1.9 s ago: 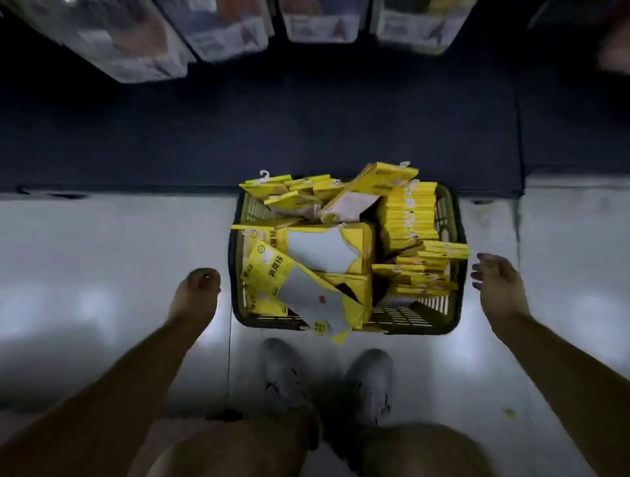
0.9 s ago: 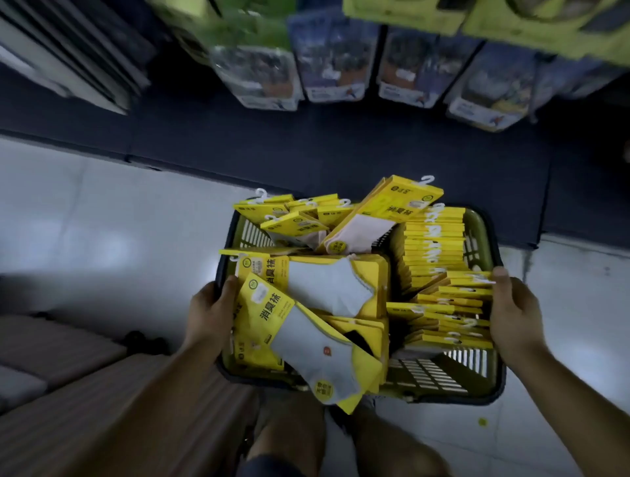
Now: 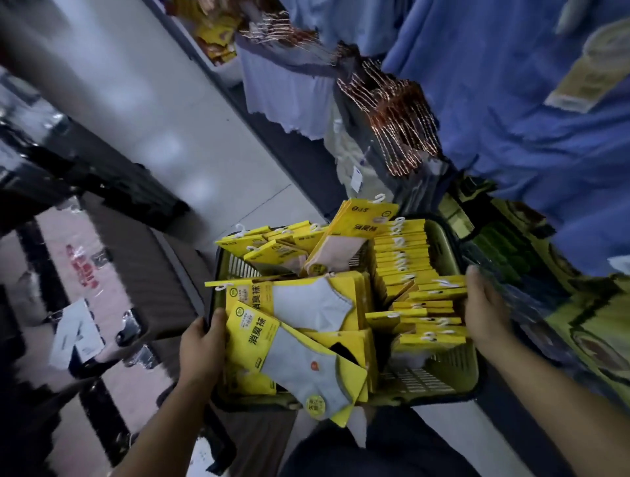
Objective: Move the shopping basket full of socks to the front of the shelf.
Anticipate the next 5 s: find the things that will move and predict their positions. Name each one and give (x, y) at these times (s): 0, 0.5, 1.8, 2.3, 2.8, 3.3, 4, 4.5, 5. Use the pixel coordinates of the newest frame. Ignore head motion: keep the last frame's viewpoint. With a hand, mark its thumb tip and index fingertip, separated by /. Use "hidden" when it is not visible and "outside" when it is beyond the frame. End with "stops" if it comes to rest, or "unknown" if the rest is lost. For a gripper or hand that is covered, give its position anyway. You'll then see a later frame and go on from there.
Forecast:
green shopping basket: (346, 317) (273, 239) (102, 11) outside outside outside outside outside outside
light blue socks on yellow card: (298, 304) (230, 237) (75, 23) outside outside outside outside outside outside
gray socks with red motif on yellow card: (293, 361) (243, 287) (95, 59) (43, 1) outside outside outside outside outside
left hand: (218, 311)/(224, 331) (159, 264)/(166, 282) (25, 55)/(34, 64) outside outside outside outside outside outside
right hand: (471, 267)/(455, 283) (361, 164)/(362, 188) outside outside outside outside outside outside outside

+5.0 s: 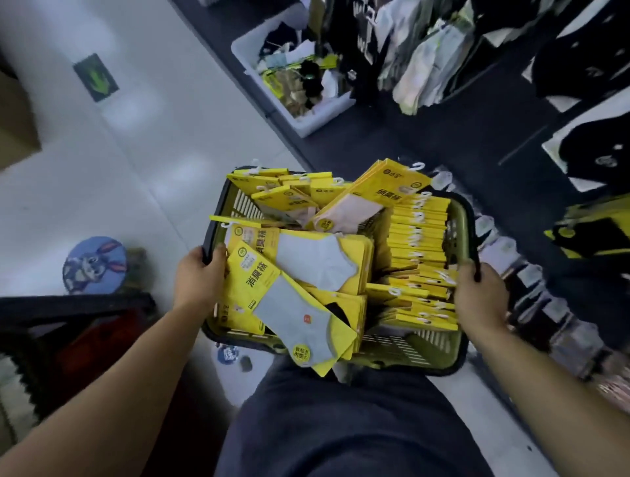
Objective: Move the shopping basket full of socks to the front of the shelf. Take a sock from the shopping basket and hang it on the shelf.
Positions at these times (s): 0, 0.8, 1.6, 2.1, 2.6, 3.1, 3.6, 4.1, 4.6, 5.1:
green shopping basket: (341, 275) (364, 286) (361, 290) (356, 291) (355, 292) (351, 295) stops
light blue socks on yellow card: (303, 258) (353, 258) (355, 272) (352, 274) stops
cream socks with green motif on yellow card: hidden hidden hidden hidden hidden (326, 288) (326, 288) (334, 294) (341, 290) (345, 277)
gray socks with red motif on yellow card: (287, 307) (324, 274) (334, 283) (335, 281) (333, 282) (355, 278) (334, 267) (327, 264) (325, 261) (323, 271)
left hand: (220, 246)/(220, 267) (320, 217)/(310, 226) (332, 238)/(325, 244) (331, 240)/(326, 243) (328, 246)/(325, 246) (336, 252)/(332, 240) (332, 259)/(339, 255) (328, 253)/(332, 253) (324, 250)/(329, 250) (332, 253)/(338, 255)
right hand: (472, 263)/(465, 283) (438, 339)/(428, 345) (414, 331)/(403, 334) (403, 321)/(402, 320) (334, 282)/(344, 283) (358, 277)/(360, 277) (360, 281)/(368, 278) (336, 284)/(347, 278) (348, 285)/(353, 283) (351, 278)/(356, 274)

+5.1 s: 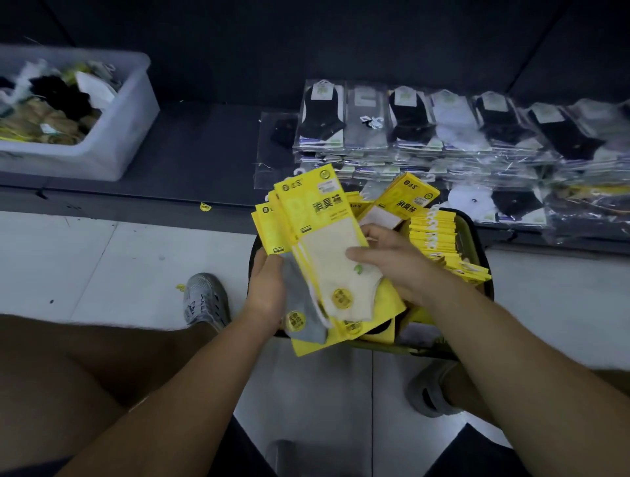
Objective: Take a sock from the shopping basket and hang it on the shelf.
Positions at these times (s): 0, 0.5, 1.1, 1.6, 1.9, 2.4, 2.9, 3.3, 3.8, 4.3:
light blue socks on yellow card: (334, 258) (330, 261) (330, 263) (376, 216) (329, 228) (361, 142) outside outside outside outside
cream socks with green motif on yellow card: (337, 251) (285, 268) (269, 267) (278, 260) (291, 264) hidden hidden hidden hidden hidden
left hand: (279, 254)/(291, 247) (277, 256)/(265, 247) (260, 257)/(249, 248) (266, 247)/(256, 241) (276, 210)/(282, 211) (325, 103)/(301, 96) outside outside outside outside
right hand: (345, 255)/(344, 243) (333, 249)/(334, 242) (328, 261)/(326, 231) (379, 215)/(373, 202) (332, 229)/(333, 211) (359, 90)/(368, 88) outside outside outside outside

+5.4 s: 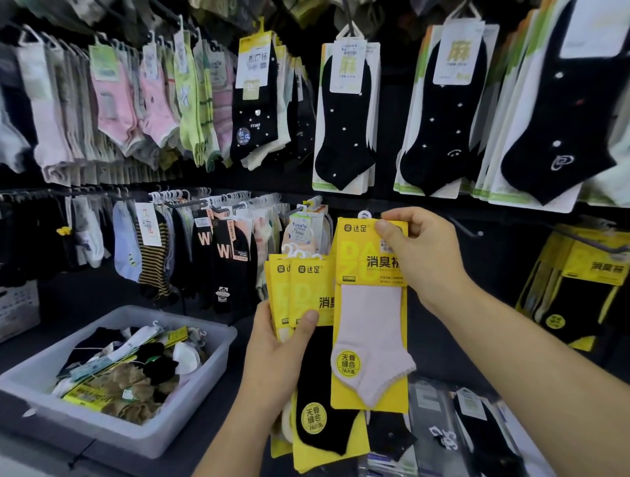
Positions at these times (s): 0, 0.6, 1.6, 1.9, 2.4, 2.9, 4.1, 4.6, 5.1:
pink socks on yellow card: (371, 315) (379, 322) (357, 281) (359, 245) (359, 245) (359, 245) (359, 245) (359, 245) hidden
black socks with yellow motif on yellow card: (320, 364) (313, 364) (293, 368) (316, 361) (361, 338) (382, 312) (361, 380) (372, 362) (362, 292)
cream socks with green motif on yellow card: hidden hidden hidden hidden (308, 365) (308, 359) (315, 386) (315, 378) (292, 364)
left hand: (312, 310)/(297, 300) (302, 314)/(287, 300) (286, 311)/(275, 301) (312, 307)/(285, 297) (311, 306)/(303, 297) (297, 308)/(287, 302) (344, 332)/(312, 311) (330, 324)/(308, 307) (284, 310)/(270, 301)
right hand: (378, 217)/(381, 215) (377, 223)/(379, 218) (372, 242)/(386, 247) (336, 266)/(347, 287) (377, 257)/(386, 265) (392, 239)/(395, 236) (347, 282)/(346, 287) (370, 247)/(372, 246) (367, 216)/(359, 218)

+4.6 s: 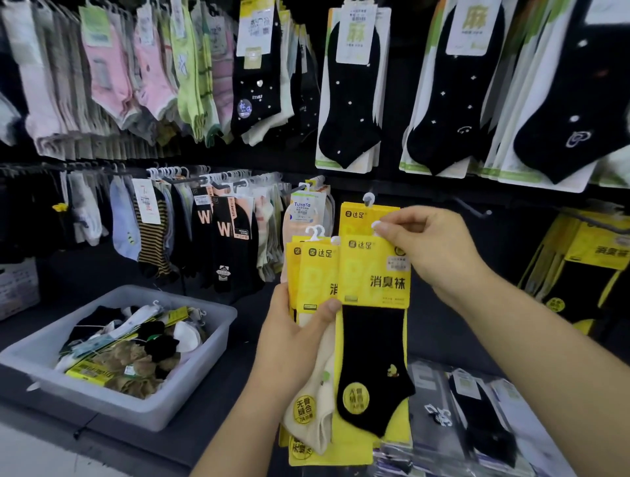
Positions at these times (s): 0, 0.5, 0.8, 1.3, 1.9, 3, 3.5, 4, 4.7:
black socks with yellow motif on yellow card: (374, 339) (365, 271) (365, 269) (368, 222) (368, 222) hidden hidden hidden hidden
cream socks with green motif on yellow card: (317, 354) (294, 341) (313, 347) (347, 354) (360, 343) (362, 263) (370, 218) hidden hidden
plain white socks on yellow card: hidden hidden hidden hidden (310, 348) (311, 352) (368, 334) (403, 298) (377, 291)
left hand: (333, 301)/(311, 285) (286, 286)/(273, 279) (313, 286)/(298, 282) (323, 290)/(316, 287) (314, 282)/(302, 280) (295, 289)/(285, 277) (317, 285)/(304, 273) (309, 283)/(297, 271) (302, 287)/(290, 272)
right hand: (375, 225)/(377, 224) (372, 194)/(364, 196) (375, 210)/(374, 212) (366, 256)/(358, 250) (371, 232)/(368, 244) (377, 224)/(400, 218) (360, 246)/(362, 246) (390, 205)/(389, 212) (378, 224)/(391, 236)

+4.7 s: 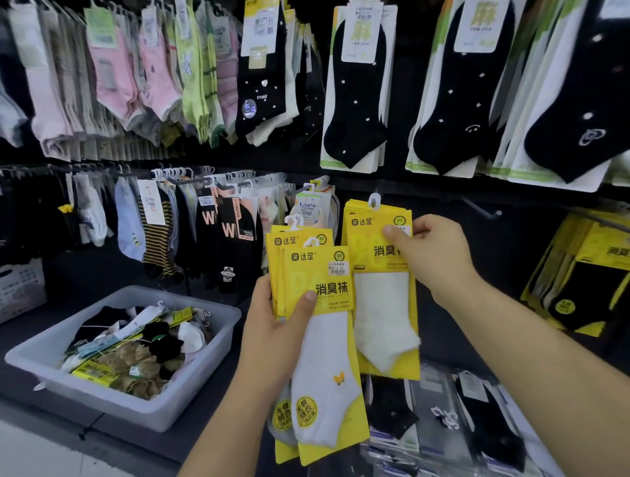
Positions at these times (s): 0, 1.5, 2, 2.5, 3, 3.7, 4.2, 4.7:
white butterfly socks on yellow card: (325, 352) (396, 303) (372, 275) (377, 237) hidden hidden hidden hidden
gray socks with red motif on yellow card: (282, 393) (316, 354) (313, 355) (341, 350) (396, 302) (397, 307) (375, 298) (383, 256)
left hand: (308, 288)/(296, 273) (303, 285)/(297, 275) (308, 288)/(298, 277) (327, 287)/(321, 272) (308, 283)/(314, 274) (304, 285)/(310, 277) (299, 283)/(305, 274) (325, 295)/(330, 286)
right hand: (385, 224)/(397, 237) (398, 213)/(397, 224) (384, 224)/(397, 238) (347, 265)/(357, 272) (393, 212)/(401, 221) (392, 215)/(401, 224) (386, 226)/(397, 235) (389, 228)/(395, 252)

